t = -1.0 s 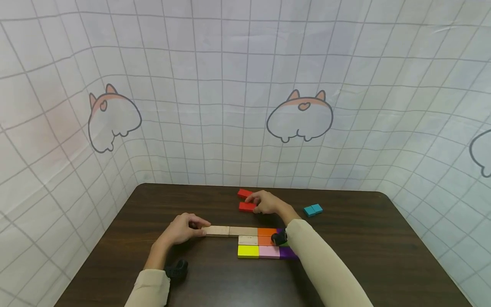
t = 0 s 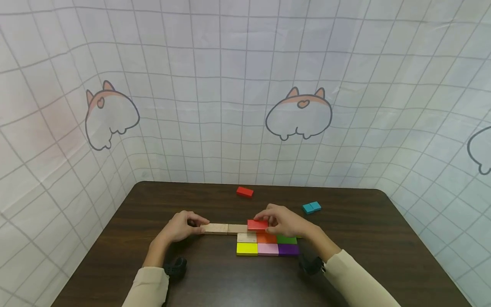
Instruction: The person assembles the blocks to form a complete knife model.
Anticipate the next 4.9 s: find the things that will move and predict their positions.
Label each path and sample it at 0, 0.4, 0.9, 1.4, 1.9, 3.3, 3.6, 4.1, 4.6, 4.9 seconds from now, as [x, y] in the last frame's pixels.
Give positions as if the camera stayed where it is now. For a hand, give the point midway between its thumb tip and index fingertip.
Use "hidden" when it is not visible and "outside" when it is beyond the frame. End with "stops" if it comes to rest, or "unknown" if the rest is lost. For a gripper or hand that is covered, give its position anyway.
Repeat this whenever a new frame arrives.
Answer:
red rectangular block: [258, 225] [262, 246] [257, 260] [254, 260] [254, 261] [246, 259] stops
right hand: [259, 223] [263, 242] [260, 256] [257, 256] [258, 258] [251, 256] [254, 245] [258, 209] [255, 198] [253, 195]

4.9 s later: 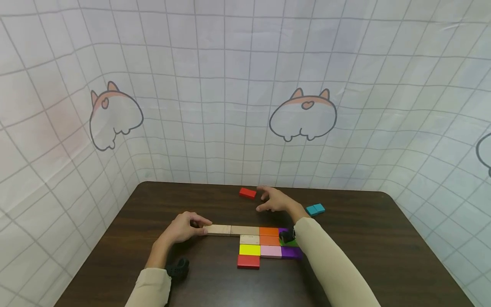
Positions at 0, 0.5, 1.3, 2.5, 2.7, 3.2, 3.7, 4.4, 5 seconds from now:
red rectangular block: [248, 194] [248, 194] [250, 199] [276, 224] [279, 236] [278, 253] [279, 259] [278, 264] [276, 263]
right hand: [256, 196] [251, 193] [254, 197] [279, 224] [282, 234] [282, 249] [282, 255] [283, 260] [282, 259]

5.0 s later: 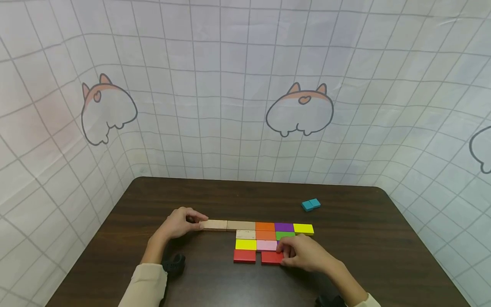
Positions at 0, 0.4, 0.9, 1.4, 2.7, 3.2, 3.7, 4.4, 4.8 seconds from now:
teal square block: [315, 204] [315, 204] [315, 204] [315, 204] [315, 204] [315, 205] [318, 205] [320, 224] [312, 236]
right hand: [278, 254] [275, 254] [273, 254] [273, 253] [314, 199] [311, 202] [314, 203] [316, 222] [309, 232]

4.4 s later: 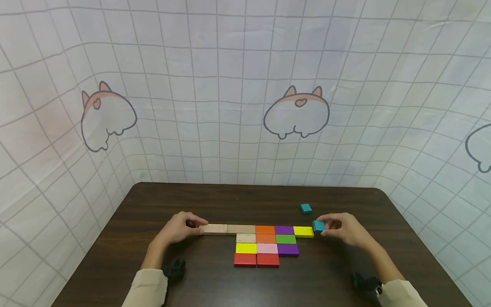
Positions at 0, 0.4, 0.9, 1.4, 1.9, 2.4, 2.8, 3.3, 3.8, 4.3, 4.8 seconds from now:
teal square block: [319, 226] [312, 238] [306, 243] [304, 245] [303, 244] [301, 241] stops
right hand: [316, 224] [309, 234] [303, 239] [303, 241] [303, 240] [301, 238] [300, 237] [303, 231] [308, 206] stops

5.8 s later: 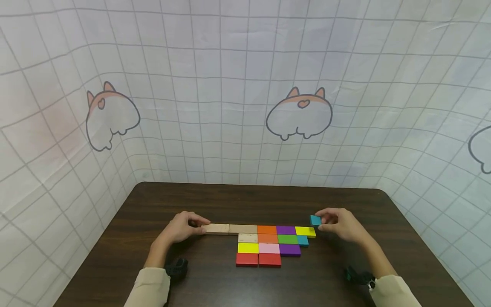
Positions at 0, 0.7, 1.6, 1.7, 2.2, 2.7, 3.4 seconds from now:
teal square block: [316, 220] [310, 241] [295, 258] [294, 258] [292, 260] [290, 261] hidden
right hand: [314, 218] [309, 239] [294, 256] [294, 256] [291, 258] [290, 257] unknown

